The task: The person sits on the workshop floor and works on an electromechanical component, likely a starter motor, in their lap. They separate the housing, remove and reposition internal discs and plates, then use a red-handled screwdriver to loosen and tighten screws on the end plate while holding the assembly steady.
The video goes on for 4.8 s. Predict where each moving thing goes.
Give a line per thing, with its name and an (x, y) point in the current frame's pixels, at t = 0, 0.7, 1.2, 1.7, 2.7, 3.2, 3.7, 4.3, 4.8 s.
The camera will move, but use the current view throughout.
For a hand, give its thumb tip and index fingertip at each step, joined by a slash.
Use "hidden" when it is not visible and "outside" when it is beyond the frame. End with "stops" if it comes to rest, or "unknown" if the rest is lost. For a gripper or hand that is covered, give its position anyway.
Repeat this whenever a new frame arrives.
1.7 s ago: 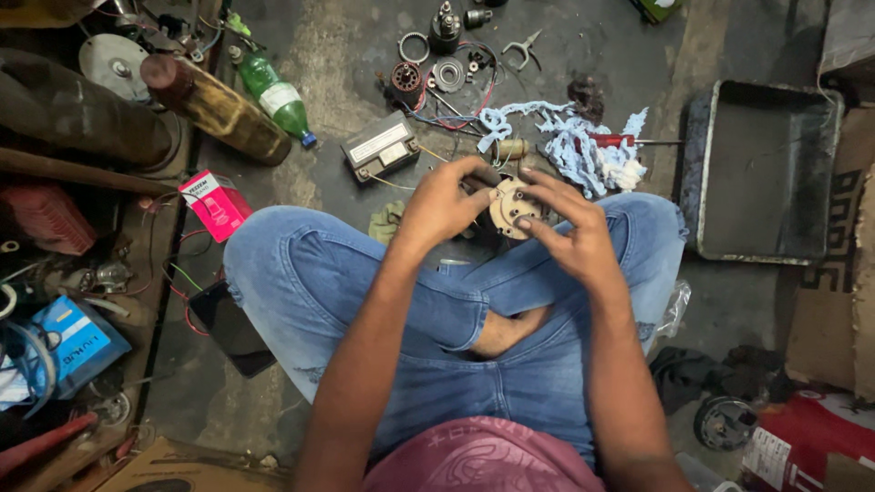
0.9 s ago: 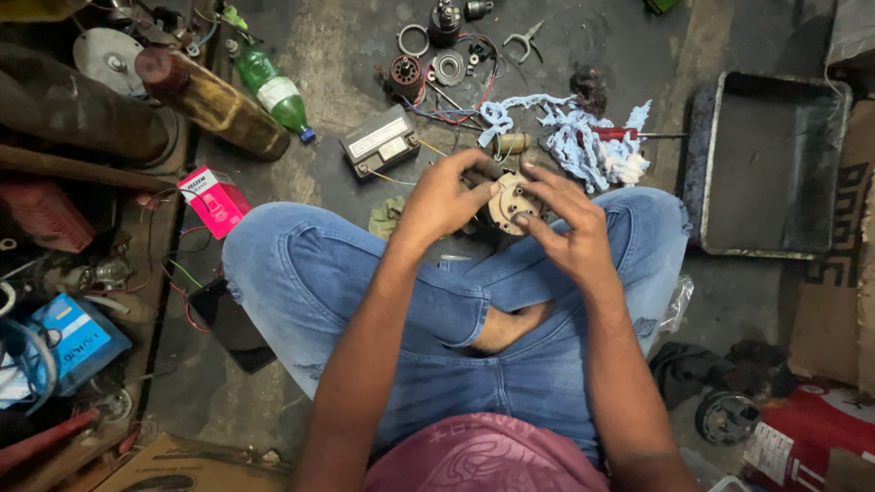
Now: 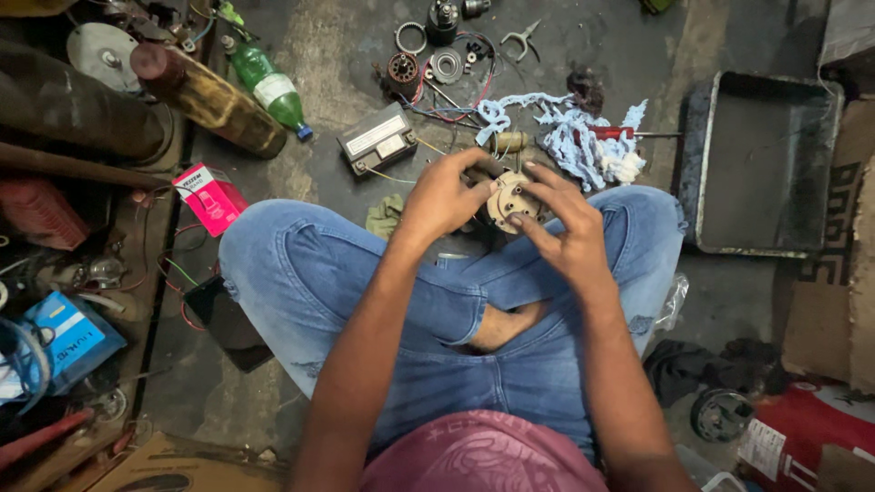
dark cylindrical motor housing: (492, 197) (492, 195) (491, 200) (490, 196) (540, 184) (523, 165) (522, 162) stops
round beige end plate: (514, 202) (514, 201) (514, 203) (515, 200) (630, 166) (655, 146) (584, 161) (567, 164) (583, 166)
left hand: (493, 187)/(493, 170) (499, 190)/(500, 162) (497, 193)/(497, 168) (489, 199)/(496, 166) (535, 230)/(531, 136) (527, 216)/(509, 111) (530, 209)/(508, 109) (525, 207)/(510, 109) (527, 206)/(504, 101)
right hand: (515, 219)/(526, 185) (516, 218)/(525, 184) (518, 221)/(526, 189) (514, 216)/(526, 184) (671, 163)/(626, 138) (724, 143)/(649, 110) (524, 191)/(585, 133) (528, 183)/(563, 127) (531, 185)/(591, 128)

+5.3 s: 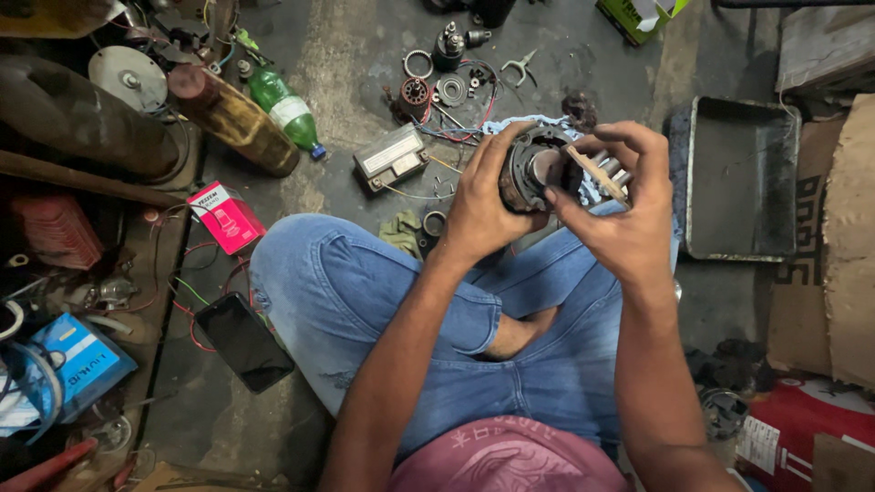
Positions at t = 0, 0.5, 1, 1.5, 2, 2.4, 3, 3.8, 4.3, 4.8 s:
dark cylindrical motor housing: (540, 168) (540, 168) (545, 170) (543, 192) (527, 216) (523, 220) stops
round beige end plate: (597, 175) (598, 172) (659, 157) (602, 197) (626, 193) (613, 215) (584, 218) (570, 221) (560, 219) (556, 217)
left hand: (543, 212)/(523, 120) (545, 212)/(522, 119) (555, 215)/(527, 122) (543, 233)/(531, 156) (529, 250)/(517, 177) (528, 250)/(514, 184) (533, 236)/(522, 188) (521, 214)/(507, 209) (524, 211)/(518, 197) (522, 227)/(526, 202)
right hand: (547, 195)/(604, 133) (544, 197)/(606, 132) (629, 161)/(648, 115) (565, 201)/(585, 164) (594, 196)/(614, 163) (586, 219)/(599, 191) (561, 222)/(573, 195) (550, 228)/(563, 192) (530, 230)/(552, 193) (527, 227)/(549, 190)

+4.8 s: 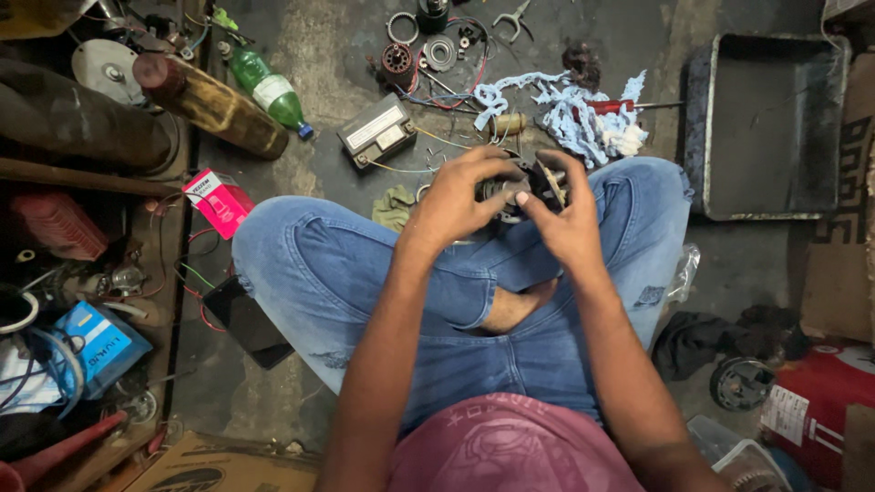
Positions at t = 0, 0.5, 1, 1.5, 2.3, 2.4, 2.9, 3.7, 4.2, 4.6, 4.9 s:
dark cylindrical motor housing: (509, 191) (509, 189) (496, 188) (512, 189) (491, 187) (492, 189) (490, 192) stops
round beige end plate: (550, 184) (553, 187) (526, 192) (578, 183) (523, 181) (523, 182) (520, 184) stops
left hand: (511, 197)/(514, 171) (508, 203)/(513, 169) (502, 203)/(510, 162) (505, 208)/(515, 170) (502, 166)/(493, 161) stops
right hand: (519, 197)/(541, 155) (544, 209)/(560, 164) (503, 221)/(540, 172) (556, 207)/(600, 166) (520, 224)/(533, 175) (521, 221)/(535, 176) (526, 223)/(532, 186) (522, 228)/(525, 189) stops

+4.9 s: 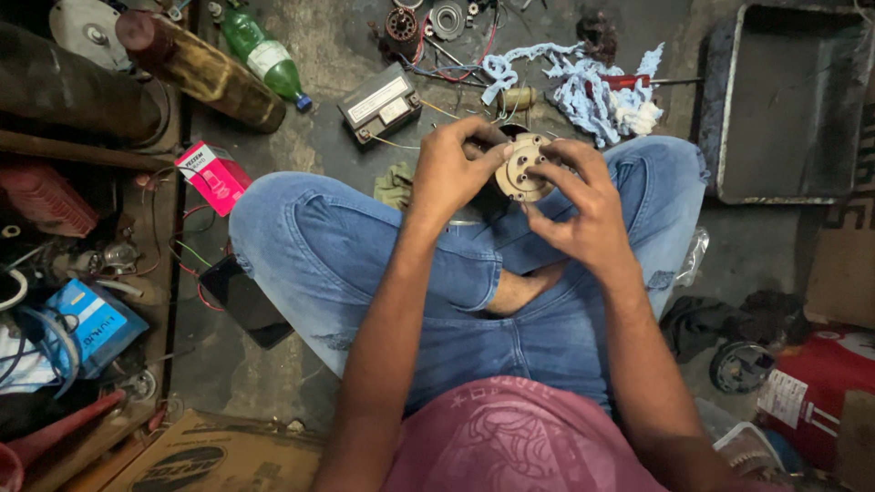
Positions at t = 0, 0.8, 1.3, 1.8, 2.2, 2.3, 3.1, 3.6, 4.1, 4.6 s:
dark cylindrical motor housing: (496, 174) (499, 178) (506, 171) (505, 177) (503, 181) (503, 182) (511, 194) (513, 191) (510, 188) (506, 187)
left hand: (509, 148)/(500, 137) (506, 162)/(509, 131) (516, 211)/(516, 130) (523, 211)/(528, 122) (525, 213)/(523, 123) (525, 215)/(521, 129) (530, 217)/(522, 135) stops
right hand: (531, 209)/(534, 169) (527, 212)/(532, 167) (542, 192)/(537, 166) (536, 191)/(549, 146) (539, 195)/(546, 155) (556, 185)/(559, 148) (525, 92)/(520, 71) (440, 128)/(433, 119) (508, 61)/(511, 50) (545, 149)/(553, 133)

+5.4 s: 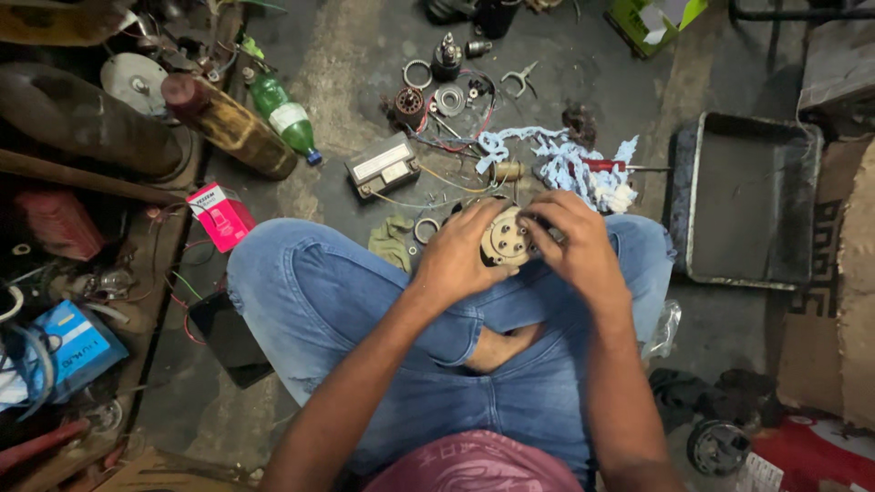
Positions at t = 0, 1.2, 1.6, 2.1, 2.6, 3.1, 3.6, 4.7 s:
right hand: (526, 228)/(529, 213) (517, 217)/(525, 206) (519, 218)/(524, 202) (519, 216)/(527, 206) (518, 218)/(525, 202) (514, 217)/(524, 207) (513, 213)/(528, 209) (514, 209)/(533, 203)

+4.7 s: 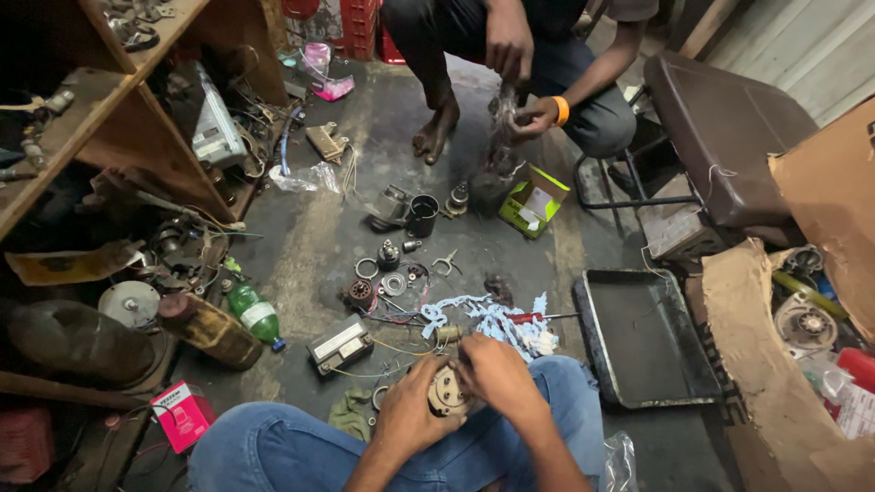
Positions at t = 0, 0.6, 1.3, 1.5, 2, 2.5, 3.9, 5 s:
red-handled screwdriver: (541, 317) (541, 317) (541, 317) (541, 317) (552, 308) (617, 266) (480, 343) (454, 387)
right hand: (455, 364)/(470, 356) (460, 369)/(467, 362) (472, 327)/(469, 317) (506, 318)/(506, 303) (524, 296)/(522, 294) (665, 272)/(681, 250) (547, 369)/(588, 330) (558, 325)/(551, 286)

